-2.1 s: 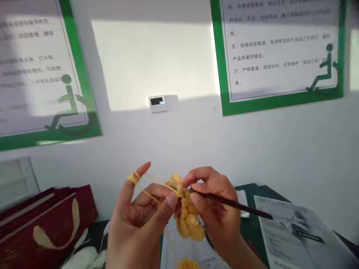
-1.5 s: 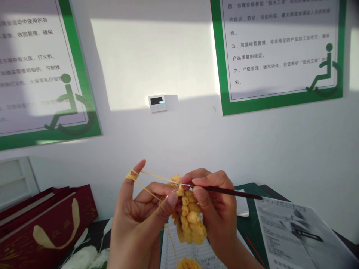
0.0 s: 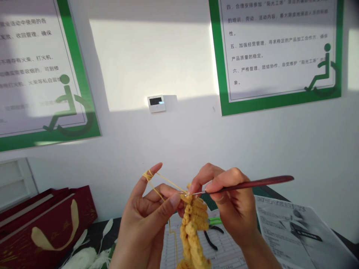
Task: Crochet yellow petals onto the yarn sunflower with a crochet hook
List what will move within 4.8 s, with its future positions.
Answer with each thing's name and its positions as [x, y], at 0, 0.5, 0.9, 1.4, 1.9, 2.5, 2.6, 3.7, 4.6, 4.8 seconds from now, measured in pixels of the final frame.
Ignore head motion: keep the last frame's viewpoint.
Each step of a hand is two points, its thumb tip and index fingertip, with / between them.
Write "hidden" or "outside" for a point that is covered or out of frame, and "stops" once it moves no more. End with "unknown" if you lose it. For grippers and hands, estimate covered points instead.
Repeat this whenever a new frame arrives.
crochet hook with dark red handle: [236, 186] [225, 233] [217, 232] [211, 241] [207, 241] [206, 231] [210, 228] [220, 224] [217, 180] [211, 179]
yellow crocheted sunflower: [194, 226] [194, 224] [188, 220] [184, 223] [184, 217] [181, 211] [181, 211] [191, 217] [191, 229] [190, 230]
left hand: [186, 192]/[160, 165] [185, 183]/[154, 165] [184, 186]/[164, 164] [179, 187]/[149, 166] [179, 187]/[149, 169] [187, 191]/[151, 162] [185, 189]/[144, 161] [189, 195]/[172, 168] [189, 200]/[170, 165] [187, 200]/[172, 165]
right hand: [211, 192]/[210, 194] [198, 200]/[197, 220] [198, 198]/[191, 199] [189, 200]/[188, 218] [190, 198]/[185, 214] [193, 200]/[188, 205] [193, 201]/[185, 203] [201, 199]/[197, 204] [211, 185]/[208, 187] [210, 181]/[205, 185]

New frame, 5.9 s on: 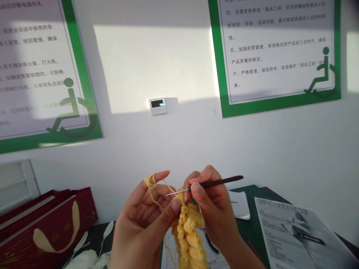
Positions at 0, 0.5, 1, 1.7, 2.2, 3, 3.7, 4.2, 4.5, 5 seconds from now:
crochet hook with dark red handle: [205, 185] [216, 224] [208, 180] [200, 180] [205, 182] [209, 194] [202, 178] [213, 177] [222, 187] [206, 241]
yellow crocheted sunflower: [188, 230] [188, 229] [183, 233] [189, 227] [190, 228] [188, 219] [189, 229] [189, 231] [189, 226] [186, 221]
left hand: [184, 197]/[165, 174] [191, 199]/[173, 172] [182, 202]/[171, 183] [180, 195]/[166, 175] [183, 194]/[170, 175] [184, 196]/[172, 175] [181, 195]/[173, 181] [177, 197]/[172, 184] [178, 195]/[172, 184] [182, 196]/[174, 187]
right hand: [193, 184]/[198, 191] [197, 203]/[193, 207] [211, 172]/[205, 181] [189, 179]/[192, 185] [189, 181]/[190, 186] [187, 194]/[191, 196] [195, 180]/[194, 184] [204, 179]/[201, 182] [199, 191]/[197, 195] [190, 202]/[183, 217]

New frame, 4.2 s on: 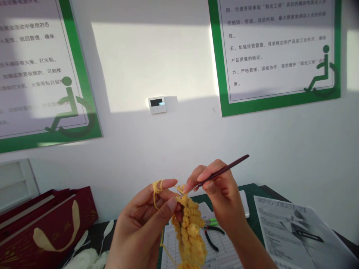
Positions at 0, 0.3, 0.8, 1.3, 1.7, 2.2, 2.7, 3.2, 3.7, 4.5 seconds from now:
crochet hook with dark red handle: [213, 176] [222, 186] [207, 240] [201, 229] [212, 177] [212, 221] [205, 177] [218, 224] [203, 183] [204, 177]
yellow crocheted sunflower: [189, 229] [190, 224] [187, 220] [181, 204] [185, 227] [190, 220] [189, 229] [191, 223] [188, 229] [192, 231]
left hand: [177, 196]/[172, 183] [179, 195]/[172, 183] [182, 195]/[175, 186] [179, 192]/[168, 178] [180, 192]/[171, 188] [187, 196]/[179, 201] [183, 194]/[180, 202] [188, 196]/[179, 172] [181, 194]/[170, 179] [182, 197]/[175, 184]
right hand: [205, 178]/[201, 181] [200, 190]/[197, 194] [190, 202]/[183, 216] [192, 200]/[183, 205] [205, 174]/[202, 186] [194, 198]/[190, 209] [203, 172]/[201, 185] [197, 203]/[193, 211] [192, 182]/[198, 188] [198, 180]/[198, 183]

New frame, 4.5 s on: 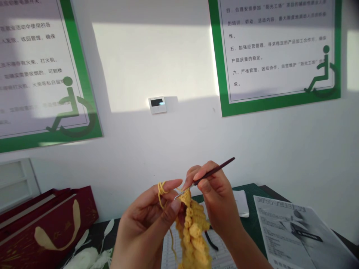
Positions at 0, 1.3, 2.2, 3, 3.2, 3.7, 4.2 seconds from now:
crochet hook with dark red handle: [205, 176] [213, 239] [203, 175] [219, 182] [205, 181] [229, 209] [200, 189]
right hand: [199, 179]/[198, 182] [192, 206]/[190, 219] [198, 169]/[200, 186] [216, 183]/[213, 190] [201, 179]/[202, 192] [205, 209]/[204, 213] [188, 191]/[193, 192]

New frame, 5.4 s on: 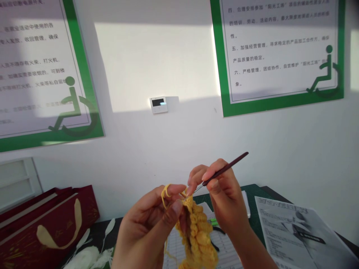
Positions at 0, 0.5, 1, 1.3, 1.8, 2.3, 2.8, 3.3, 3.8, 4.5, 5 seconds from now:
crochet hook with dark red handle: [215, 176] [224, 183] [240, 220] [236, 206] [224, 234] [213, 228] [223, 184] [220, 200] [226, 184] [218, 193] [217, 182]
yellow crocheted sunflower: [196, 232] [193, 232] [195, 231] [191, 227] [194, 221] [183, 209] [186, 225] [193, 220] [198, 230] [195, 230] [193, 234]
left hand: [189, 197]/[182, 190] [188, 197]/[185, 194] [187, 196]/[181, 193] [182, 195]/[178, 190] [189, 193]/[179, 188] [188, 197]/[170, 183] [182, 198]/[173, 203] [185, 198]/[172, 220] [193, 204]/[180, 207] [192, 195]/[168, 165] [188, 208]/[179, 179]
right hand: [212, 177]/[207, 182] [211, 189]/[206, 193] [200, 206]/[198, 220] [205, 201]/[199, 205] [193, 206]/[191, 214] [199, 206]/[194, 211] [210, 182]/[204, 188] [191, 198]/[191, 204] [217, 187]/[214, 190] [193, 196]/[198, 199] [221, 174]/[216, 187]

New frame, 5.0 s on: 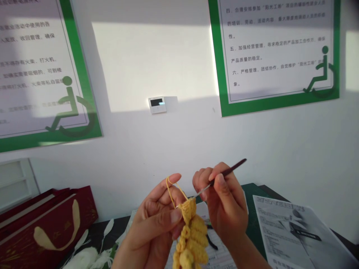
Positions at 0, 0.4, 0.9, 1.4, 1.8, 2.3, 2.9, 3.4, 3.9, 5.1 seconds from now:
crochet hook with dark red handle: [214, 182] [204, 180] [207, 179] [209, 179] [207, 174] [215, 175] [209, 169] [221, 170] [234, 196] [234, 180]
yellow crocheted sunflower: [191, 234] [191, 230] [193, 229] [196, 213] [199, 213] [193, 213] [196, 213] [193, 214] [194, 212] [192, 218]
left hand: [186, 207]/[177, 179] [190, 194]/[176, 174] [188, 191]/[175, 177] [193, 180]/[172, 159] [190, 182]/[179, 166] [188, 182]/[177, 168] [188, 181]/[182, 170] [186, 183]/[181, 173] [185, 181]/[180, 173] [189, 185]/[183, 173]
right hand: [219, 174]/[214, 187] [192, 182]/[195, 186] [194, 181]/[194, 183] [191, 180]/[194, 181] [195, 176]/[197, 177] [200, 178]/[199, 178] [208, 170]/[205, 174] [214, 172]/[210, 175] [208, 188]/[202, 193] [208, 182]/[204, 181]

